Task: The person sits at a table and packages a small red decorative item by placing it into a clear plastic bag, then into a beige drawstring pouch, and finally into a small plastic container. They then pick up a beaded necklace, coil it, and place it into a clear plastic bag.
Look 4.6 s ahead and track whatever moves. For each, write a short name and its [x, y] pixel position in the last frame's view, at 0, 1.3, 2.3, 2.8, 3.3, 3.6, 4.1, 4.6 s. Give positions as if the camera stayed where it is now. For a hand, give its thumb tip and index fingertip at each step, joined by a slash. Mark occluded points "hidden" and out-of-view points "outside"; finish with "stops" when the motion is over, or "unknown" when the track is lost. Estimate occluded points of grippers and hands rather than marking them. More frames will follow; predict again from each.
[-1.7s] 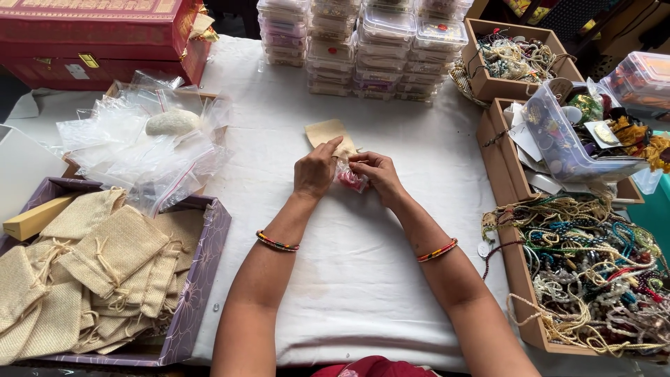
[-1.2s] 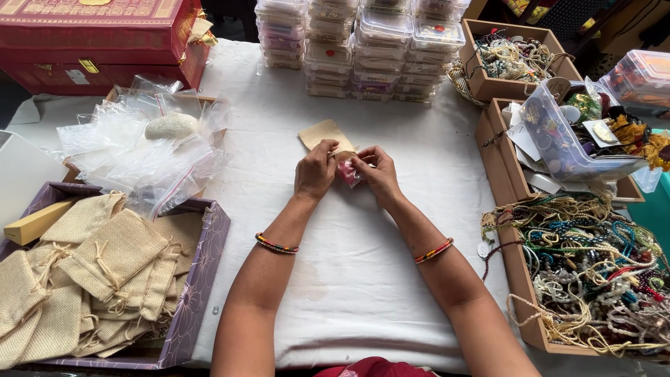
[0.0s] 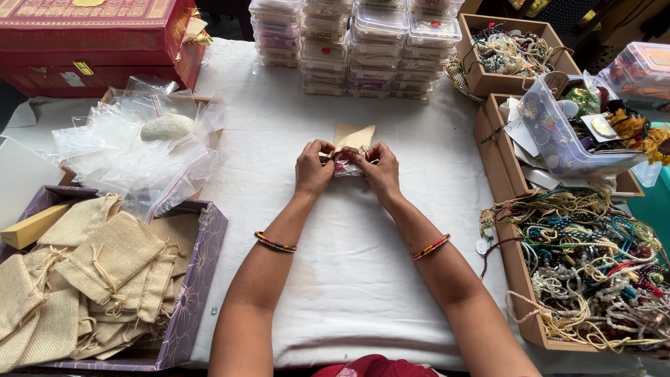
beige drawstring pouch: [353, 141] [338, 139] [343, 142] [344, 140] [344, 138] [345, 138] [348, 146] [347, 149]
left hand: [333, 158]/[333, 148] [332, 165]/[334, 148] [315, 154]/[314, 153] [335, 160]/[335, 157] [350, 170]/[345, 165] [345, 159]/[342, 160] [341, 159]/[343, 155] [341, 161]/[343, 163]
right hand: [353, 156]/[365, 158] [357, 143]/[358, 138] [376, 152]/[376, 149] [359, 153]/[357, 147] [357, 158]/[354, 142] [363, 165]/[351, 149] [349, 178]/[347, 150] [356, 170]/[353, 165]

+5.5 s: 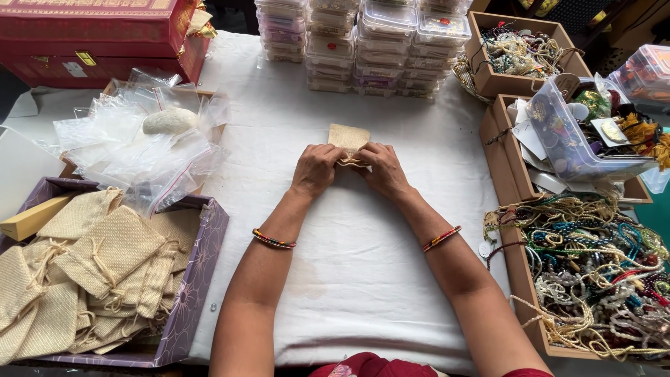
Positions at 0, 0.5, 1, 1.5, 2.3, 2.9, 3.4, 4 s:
right hand: [352, 169]/[354, 161] [354, 171]/[351, 155] [356, 169]/[349, 157] [353, 170]/[348, 152] [352, 168]/[348, 156] [354, 170]/[364, 149] [357, 168]/[356, 163] [360, 155]/[358, 146]

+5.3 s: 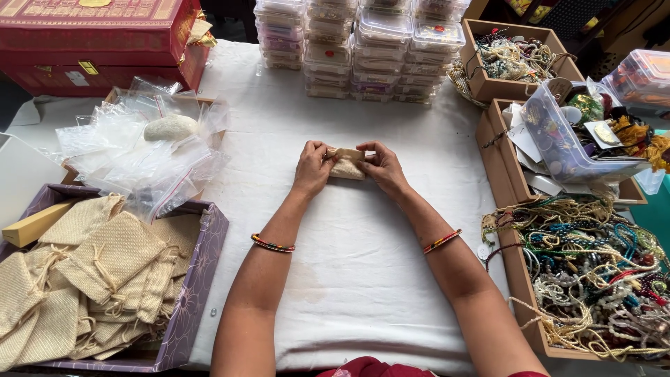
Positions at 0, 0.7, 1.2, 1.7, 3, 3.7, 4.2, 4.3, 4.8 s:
beige drawstring pouch: [347, 163] [345, 163] [348, 170] [345, 170] [354, 172] [365, 164] [356, 140] [353, 138] [347, 155]
left hand: [337, 158]/[335, 156] [346, 167]/[343, 153] [349, 162]/[345, 163] [347, 162]/[337, 133] [349, 169]/[341, 164] [354, 172]/[366, 148] [352, 162]/[342, 125] [355, 163]/[331, 119] [341, 149]/[328, 129]
right hand: [358, 163]/[355, 151] [361, 167]/[362, 159] [354, 165]/[356, 161] [354, 162]/[358, 145] [366, 153]/[362, 154] [378, 141]/[373, 147] [359, 164]/[357, 150] [361, 160]/[361, 149] [362, 153]/[361, 144]

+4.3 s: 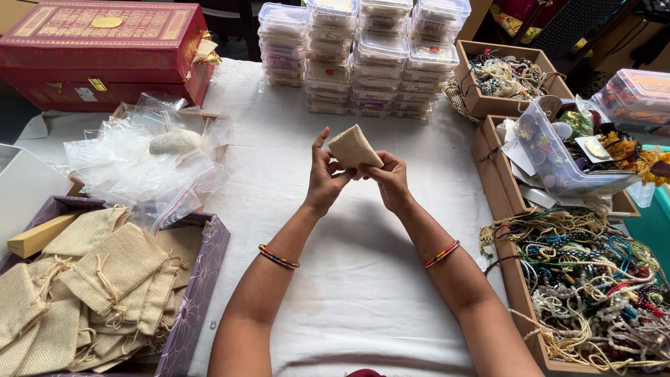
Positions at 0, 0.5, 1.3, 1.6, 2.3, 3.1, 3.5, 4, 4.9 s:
beige drawstring pouch: [354, 149] [347, 165] [341, 176] [345, 172] [348, 176] [363, 160] [357, 174] [356, 178] [373, 159]
left hand: [355, 173]/[332, 130] [342, 159]/[329, 140] [339, 169]/[337, 158] [337, 164]/[338, 163] [347, 170]/[349, 164] [355, 172]/[348, 170] unknown
right hand: [361, 170]/[362, 160] [362, 164]/[362, 155] [338, 189]/[350, 146] [351, 177]/[346, 158] [352, 161]/[356, 140] [361, 169]/[364, 167] [370, 172]/[371, 174] [371, 178]/[367, 177] [376, 166]/[379, 161]

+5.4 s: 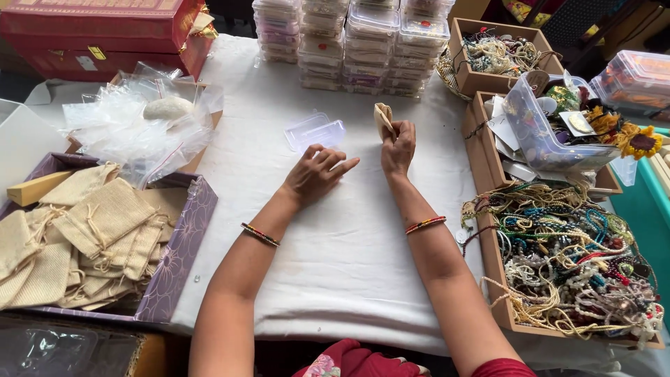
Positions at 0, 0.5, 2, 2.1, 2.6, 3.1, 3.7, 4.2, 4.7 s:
beige drawstring pouch: [384, 120] [342, 135] [337, 172] [336, 171] [344, 172] hidden hidden hidden hidden
small clear hinged plastic container: [315, 135] [329, 143] [340, 155] [340, 155] [339, 156] [340, 176] [338, 159] stops
left hand: [334, 165]/[352, 147] [324, 179]/[327, 165] [328, 172]/[324, 168] [330, 172]/[326, 168] [334, 171]/[329, 161] [342, 208]/[340, 154] [337, 171]/[327, 147] [331, 168]/[323, 149] [330, 166]/[326, 148]
right hand: [385, 126]/[389, 127] [356, 139]/[358, 135] [345, 166]/[347, 168] [343, 166]/[347, 169] [342, 157]/[357, 137] [351, 151]/[347, 157] [339, 178]/[340, 150] [344, 168]/[346, 149] [341, 167]/[344, 148]

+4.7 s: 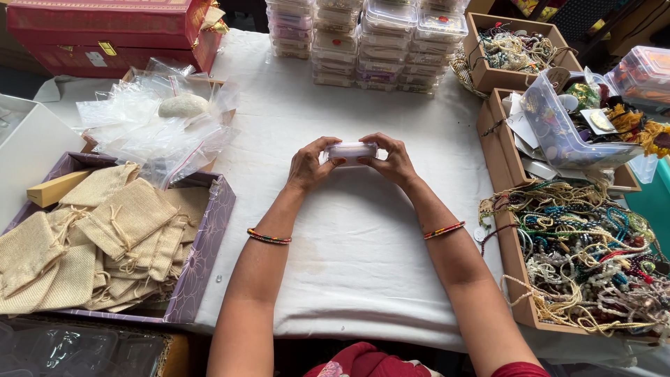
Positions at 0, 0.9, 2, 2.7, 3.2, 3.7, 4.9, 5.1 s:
small clear hinged plastic container: [352, 152] [358, 116] [442, 28] hidden hidden hidden hidden hidden
dark beaded necklace: hidden hidden hidden hidden hidden hidden [584, 107] [439, 121]
left hand: [345, 161]/[341, 143] [340, 155]/[326, 117] [346, 157]/[332, 139] [327, 158]/[319, 143] [327, 157]/[321, 142] [329, 157]/[323, 142] [332, 154]/[326, 140] [326, 154]/[320, 140]
right hand: [356, 162]/[359, 142] [362, 136]/[366, 117] [415, 41]/[423, 28] [556, 213]/[559, 191] [573, 203]/[578, 200] [578, 215]/[578, 209] outside [477, 89]/[477, 82]

